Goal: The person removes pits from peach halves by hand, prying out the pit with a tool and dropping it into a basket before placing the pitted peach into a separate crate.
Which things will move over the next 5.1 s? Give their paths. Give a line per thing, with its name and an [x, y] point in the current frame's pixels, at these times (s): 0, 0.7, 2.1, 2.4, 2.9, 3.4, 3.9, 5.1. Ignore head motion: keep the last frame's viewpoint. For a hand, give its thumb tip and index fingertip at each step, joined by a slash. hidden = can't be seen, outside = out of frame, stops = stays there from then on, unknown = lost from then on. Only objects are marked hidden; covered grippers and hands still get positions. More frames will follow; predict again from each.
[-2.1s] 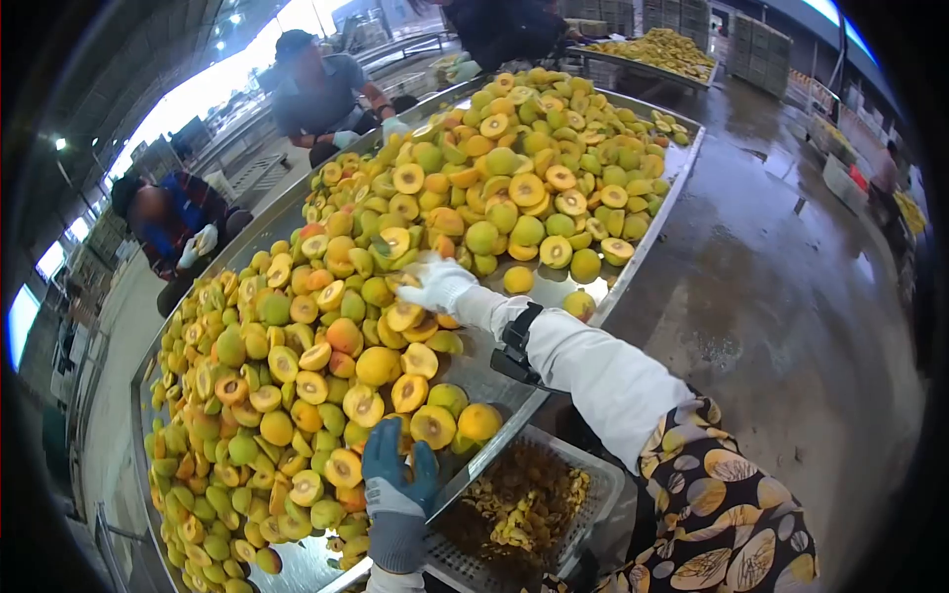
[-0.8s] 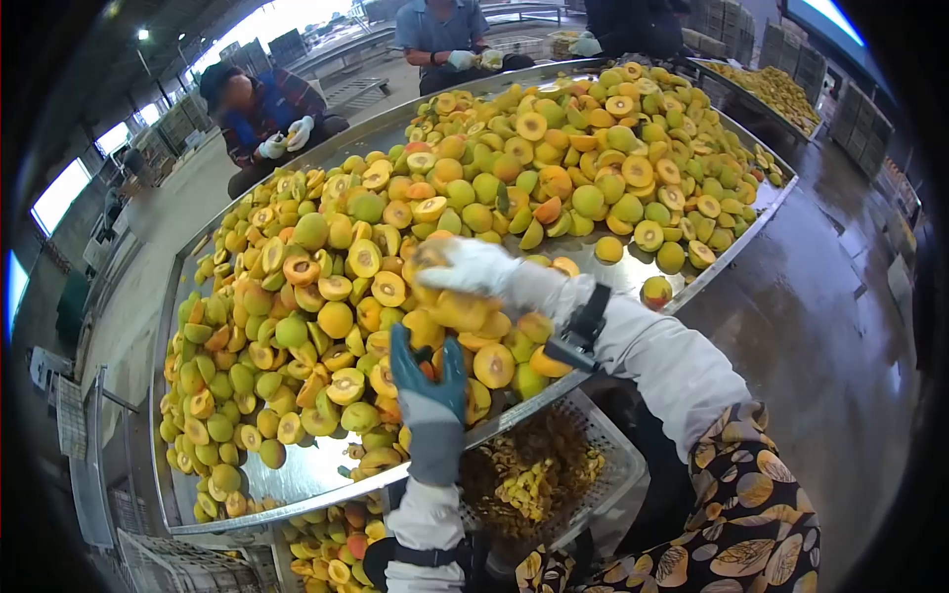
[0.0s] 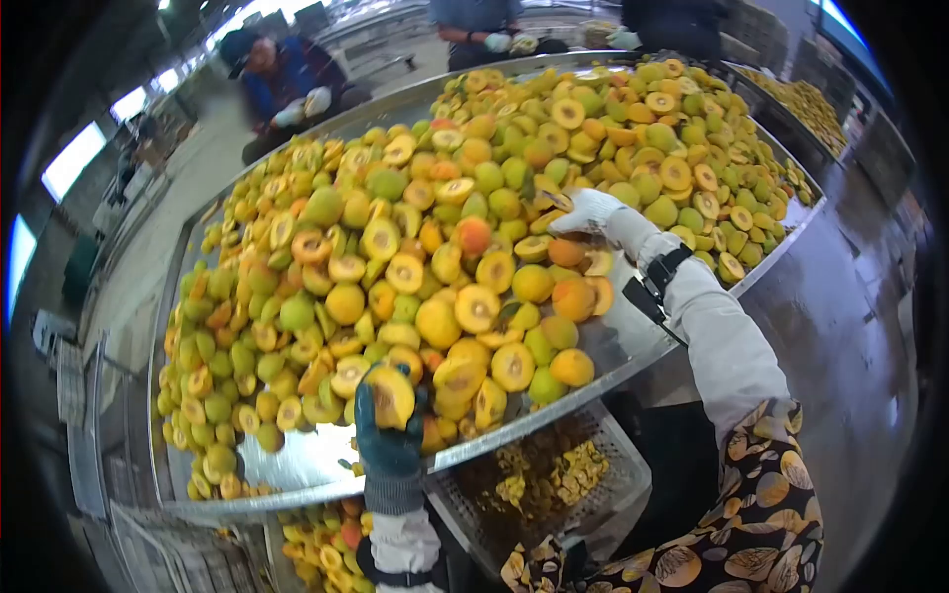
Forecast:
pitting tool with wooden handle: [560, 202] [478, 442] [477, 501] [479, 505] [503, 515] [514, 495] [464, 502] [502, 484]
yellow peach half: [389, 396] [412, 448] [453, 486] [468, 487] [453, 502] hidden hidden hidden
yellow-green peach half: hidden hidden hidden hidden hidden [290, 419] [411, 484] [468, 478]
left hand: [405, 409]/[369, 378] [385, 448]/[381, 418] [422, 501]/[429, 461] [420, 499]/[446, 464] [401, 495]/[423, 473] [314, 412]/[297, 413] [383, 476]/[401, 444] [418, 486]/[461, 446]
right hand: [554, 228]/[564, 199] [461, 473]/[481, 439] [471, 510]/[489, 537] [477, 511]/[494, 544] [495, 538]/[513, 511] [509, 518]/[530, 492] [463, 518]/[468, 532] [509, 512]/[483, 498]

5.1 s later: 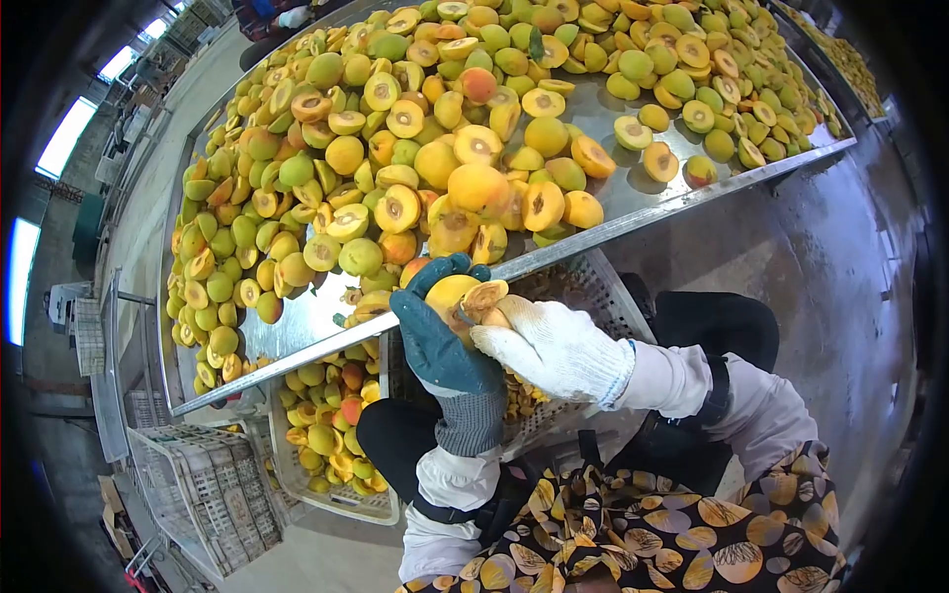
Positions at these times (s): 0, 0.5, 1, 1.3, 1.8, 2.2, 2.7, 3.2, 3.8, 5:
pitting tool with wooden handle: [494, 317] [505, 327] [523, 353] [510, 340] [545, 342] [524, 308] [519, 323] [518, 330] [508, 348] [522, 318]
yellow-green peach half: [455, 304] [480, 307] [495, 309] [494, 322] hidden hidden hidden hidden hidden hidden
yellow-orange peach half: [452, 234] [452, 234] [452, 234] [452, 234] [448, 228] [458, 292] [480, 314] [495, 309] [498, 316] hidden
left hand: [397, 307]/[450, 268] [430, 298]/[476, 275] [453, 300]/[500, 279] [466, 289]/[504, 302] [453, 242]/[407, 209] [449, 267]/[443, 241] [445, 306]/[467, 274] [458, 299]/[482, 280] [470, 290]/[506, 296] [456, 291]/[443, 260]
right hand: [502, 354]/[471, 332] [492, 342]/[514, 374] [514, 318]/[524, 382] [505, 368]/[525, 356] [537, 364]/[561, 343] [519, 308]/[526, 371] [513, 357]/[508, 337] [510, 349]/[521, 375] [503, 377]/[520, 364] [522, 305]/[517, 363]

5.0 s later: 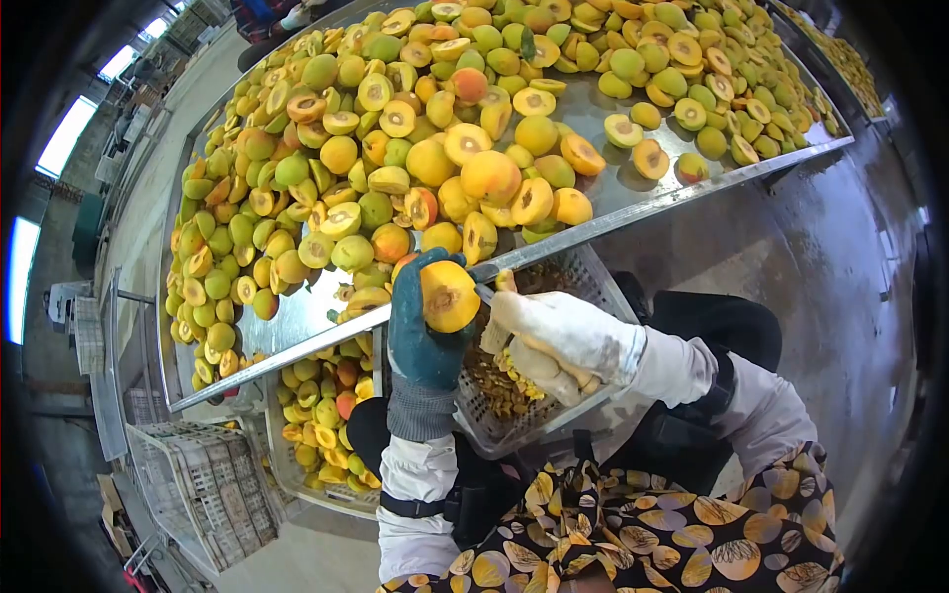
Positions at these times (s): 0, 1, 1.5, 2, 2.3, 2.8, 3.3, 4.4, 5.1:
pitting tool with wooden handle: [504, 311] [500, 325] [511, 347] [524, 327] [497, 330] [513, 288] [501, 315] [523, 327] [542, 332]
orange peach half: [446, 296] [485, 298] [425, 344] hidden hidden hidden hidden hidden hidden
pale green peach half: [316, 249] [316, 249] [316, 249] [278, 249] [321, 286] [447, 302] [459, 293] [498, 285] hidden
left hand: [442, 285]/[430, 255] [451, 292]/[473, 267] [400, 325]/[413, 315] [317, 251]/[303, 246] [329, 273]/[317, 272] [467, 296]/[440, 260] [431, 286]/[454, 266] [460, 285]/[490, 259] [299, 323]/[302, 333]
right hand: [503, 298]/[501, 356] [501, 314]/[519, 373] [500, 374]/[523, 342] [511, 349]/[538, 327] [480, 302]/[484, 369] [498, 306]/[513, 322] [499, 349]/[491, 326] [510, 308]/[527, 358] [538, 355]/[563, 335]

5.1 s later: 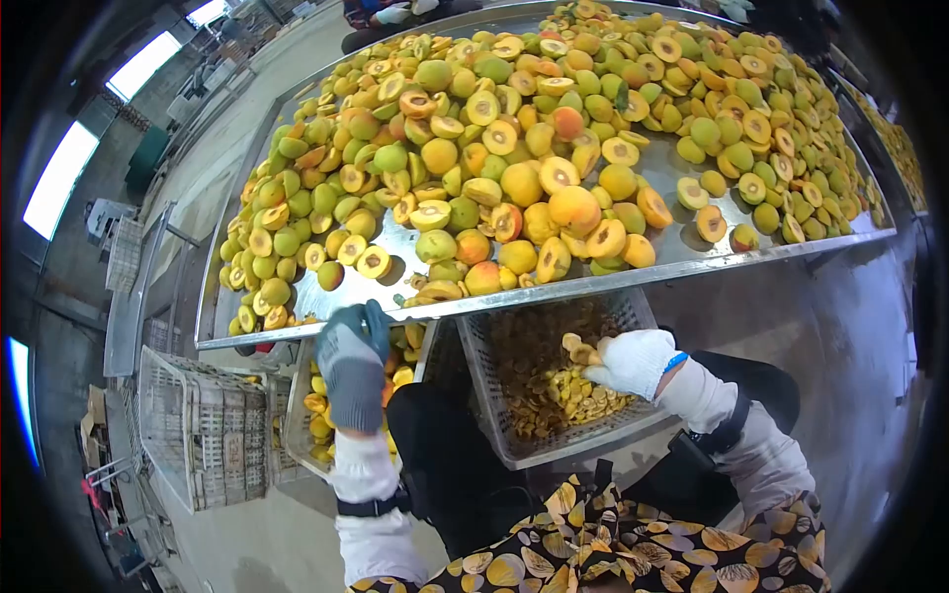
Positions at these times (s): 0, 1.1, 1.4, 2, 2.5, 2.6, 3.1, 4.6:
pitting tool with wooden handle: [592, 356] [586, 329] [581, 334] [587, 338] [596, 348] [604, 351] [603, 348] [600, 359]
orange peach half with dark pit: [374, 262] [532, 319] [552, 322] [567, 319] [582, 315] [584, 309] [586, 311] hidden
left hand: [374, 294]/[371, 305] [529, 299]/[524, 275] [521, 296]/[551, 287] [537, 307]/[567, 292] [567, 290]/[587, 295] [567, 293]/[590, 294] [565, 299]/[589, 287] [392, 332]/[382, 330]
right hand: [584, 375]/[608, 363] [576, 348]/[582, 348] [566, 359]/[584, 341] [584, 339]/[587, 384] [591, 333]/[593, 379] [599, 324]/[597, 375] [598, 328]/[599, 376] [593, 386]/[604, 376]

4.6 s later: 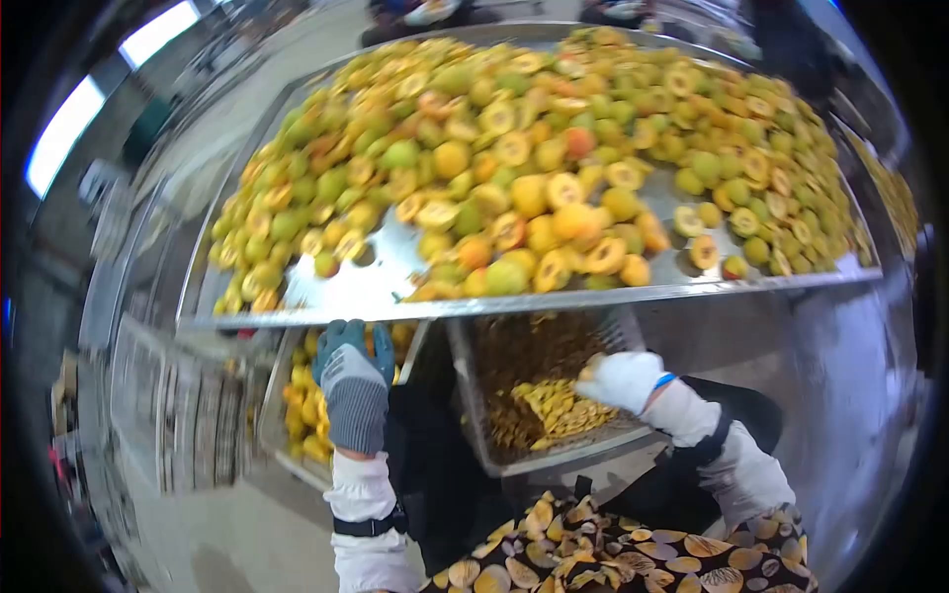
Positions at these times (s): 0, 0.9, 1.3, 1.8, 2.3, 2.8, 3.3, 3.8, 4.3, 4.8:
pitting tool with wooden handle: [590, 371] [615, 305] [610, 309] [607, 329] [602, 338] [567, 353] [583, 379] [593, 325] [581, 330] [581, 337]
large orange peach half: [577, 224] [573, 287] [583, 295] [592, 302] [601, 306] [557, 328] hidden hidden hidden hidden
yellow-green peach half: [436, 215] [436, 215] [436, 215] [436, 215] [436, 215] [436, 215] [436, 215] [474, 253] [550, 314] [568, 310]
left hand: [390, 326]/[379, 323] [548, 255]/[577, 249] [596, 284]/[579, 258] [600, 290]/[593, 273] [595, 285]/[601, 277] [561, 320]/[562, 302] [364, 320]/[340, 318] [490, 229]/[483, 234] [518, 287]/[549, 277] [548, 311]/[556, 284]
right hand: [582, 396]/[592, 388] [604, 315]/[615, 320] [607, 314]/[598, 343] [605, 333]/[592, 362] [602, 329]/[599, 372] [556, 379]/[580, 366] [573, 392]/[595, 379] [595, 319]/[577, 367] [572, 349]/[569, 344] [574, 363]/[558, 343]

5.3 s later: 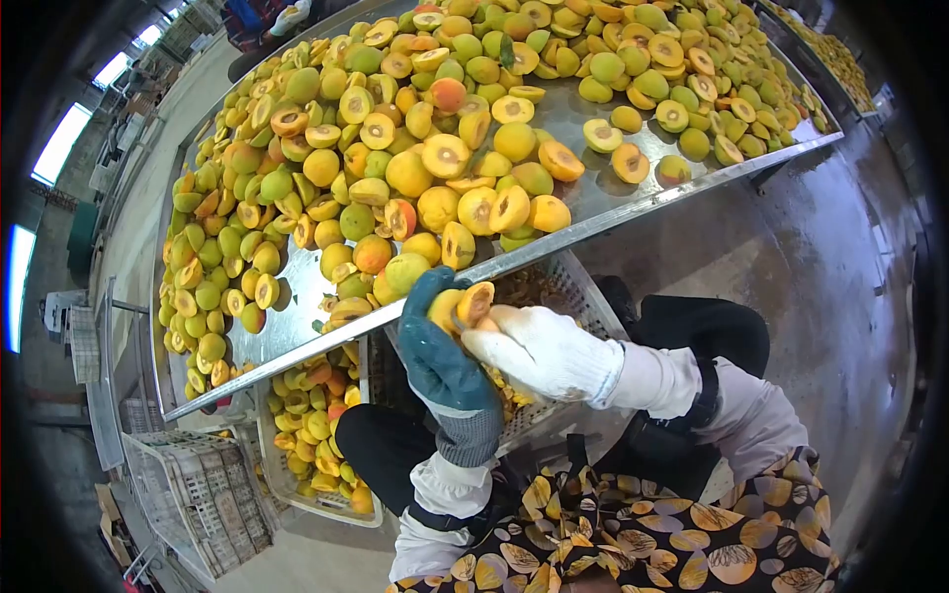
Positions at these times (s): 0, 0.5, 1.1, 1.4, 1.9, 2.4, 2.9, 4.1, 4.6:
pitting tool with wooden handle: [486, 325] [495, 332] [499, 317] [502, 332] [508, 326] [483, 342] [472, 337] [493, 306] [486, 321]
yellow-green peach half: [449, 311] [470, 309] [457, 314] [476, 305] [492, 307] [467, 322] [429, 350] hidden hidden
large yellow peach half: [445, 156] [445, 156] [445, 156] [445, 156] [445, 156] [445, 156] [445, 156] [454, 289] [441, 314]
left hand: [419, 326]/[437, 281] [442, 312]/[465, 279] [452, 284]/[457, 263] [452, 301]/[469, 275] [452, 295]/[500, 288] [433, 310]/[468, 289] [393, 311]/[429, 312] [443, 276]/[441, 245] [409, 302]/[431, 272]
right hand: [487, 365]/[462, 345] [488, 348]/[506, 383] [489, 333]/[503, 362] [493, 333]/[519, 389] [497, 339]/[514, 381] [469, 359]/[503, 397] [461, 374]/[498, 343] [490, 318]/[500, 340] [474, 350]/[485, 330]

